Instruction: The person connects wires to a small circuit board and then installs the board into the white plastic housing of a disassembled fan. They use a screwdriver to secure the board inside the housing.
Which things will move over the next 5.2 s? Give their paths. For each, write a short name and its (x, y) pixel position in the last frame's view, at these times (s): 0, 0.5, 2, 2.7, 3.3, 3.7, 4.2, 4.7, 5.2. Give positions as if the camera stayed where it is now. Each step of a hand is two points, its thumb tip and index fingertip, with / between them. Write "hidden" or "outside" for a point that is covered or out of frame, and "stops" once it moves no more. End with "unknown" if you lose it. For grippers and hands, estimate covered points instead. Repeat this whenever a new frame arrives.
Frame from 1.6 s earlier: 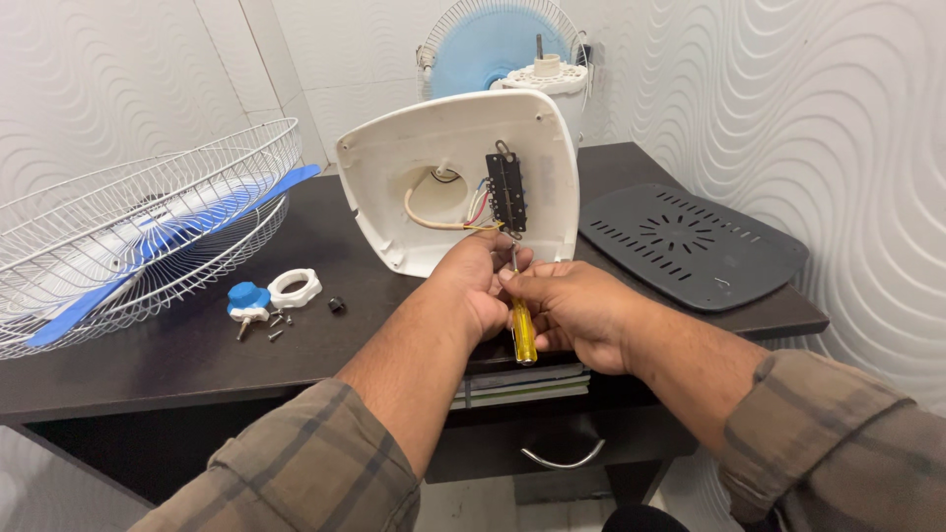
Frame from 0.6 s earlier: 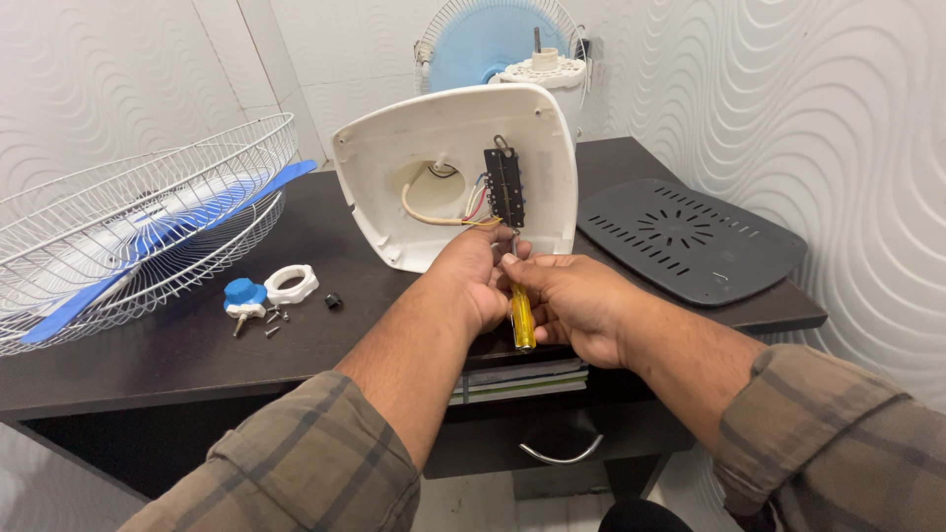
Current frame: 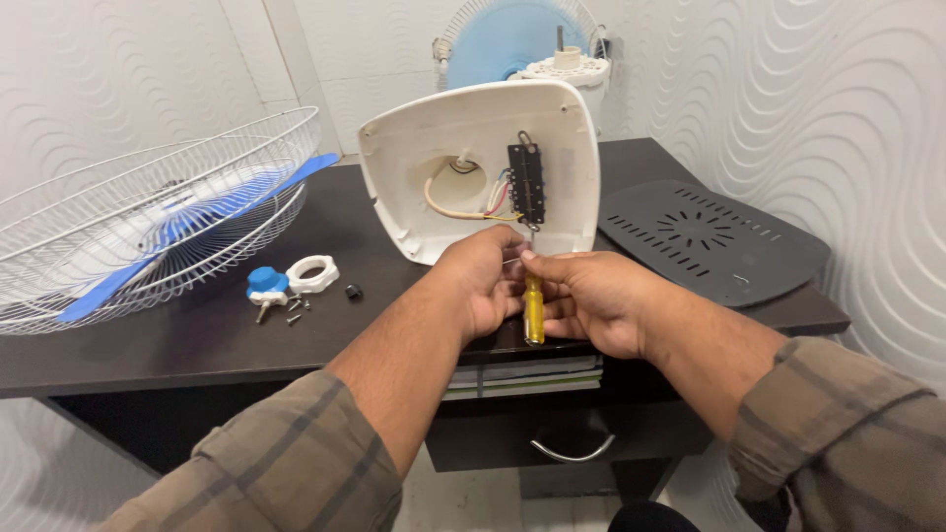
left hand: (519, 237)/(533, 246) (518, 279)/(524, 312) (514, 298)/(517, 313) (499, 290)/(525, 315) (515, 293)/(514, 309) (517, 302)/(510, 315) (516, 301)/(517, 314) stops
right hand: (529, 256)/(519, 279) (525, 265)/(523, 284) (530, 265)/(518, 280) (530, 262)/(526, 277) (527, 266)/(529, 283) (522, 269)/(528, 284) (523, 267)/(529, 284) (525, 265)/(529, 282) (540, 261)/(547, 286)

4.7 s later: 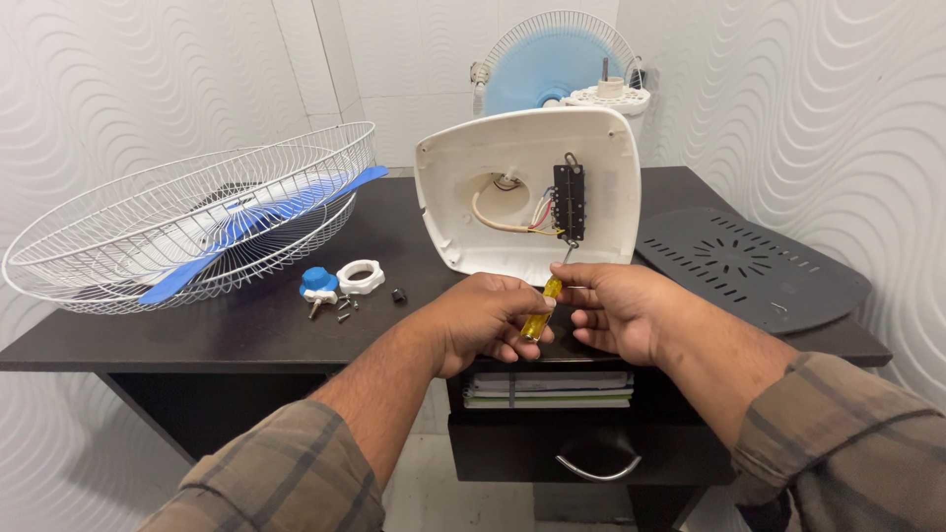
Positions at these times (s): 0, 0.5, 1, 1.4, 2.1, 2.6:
left hand: (547, 300)/(548, 315) (546, 298)/(551, 312) (547, 300)/(560, 310) (559, 296)/(550, 308) (520, 274)/(534, 299) (548, 273)/(542, 286)
right hand: (555, 269)/(558, 286) (570, 266)/(575, 291) (599, 255)/(601, 241) (597, 259)/(594, 244) stops

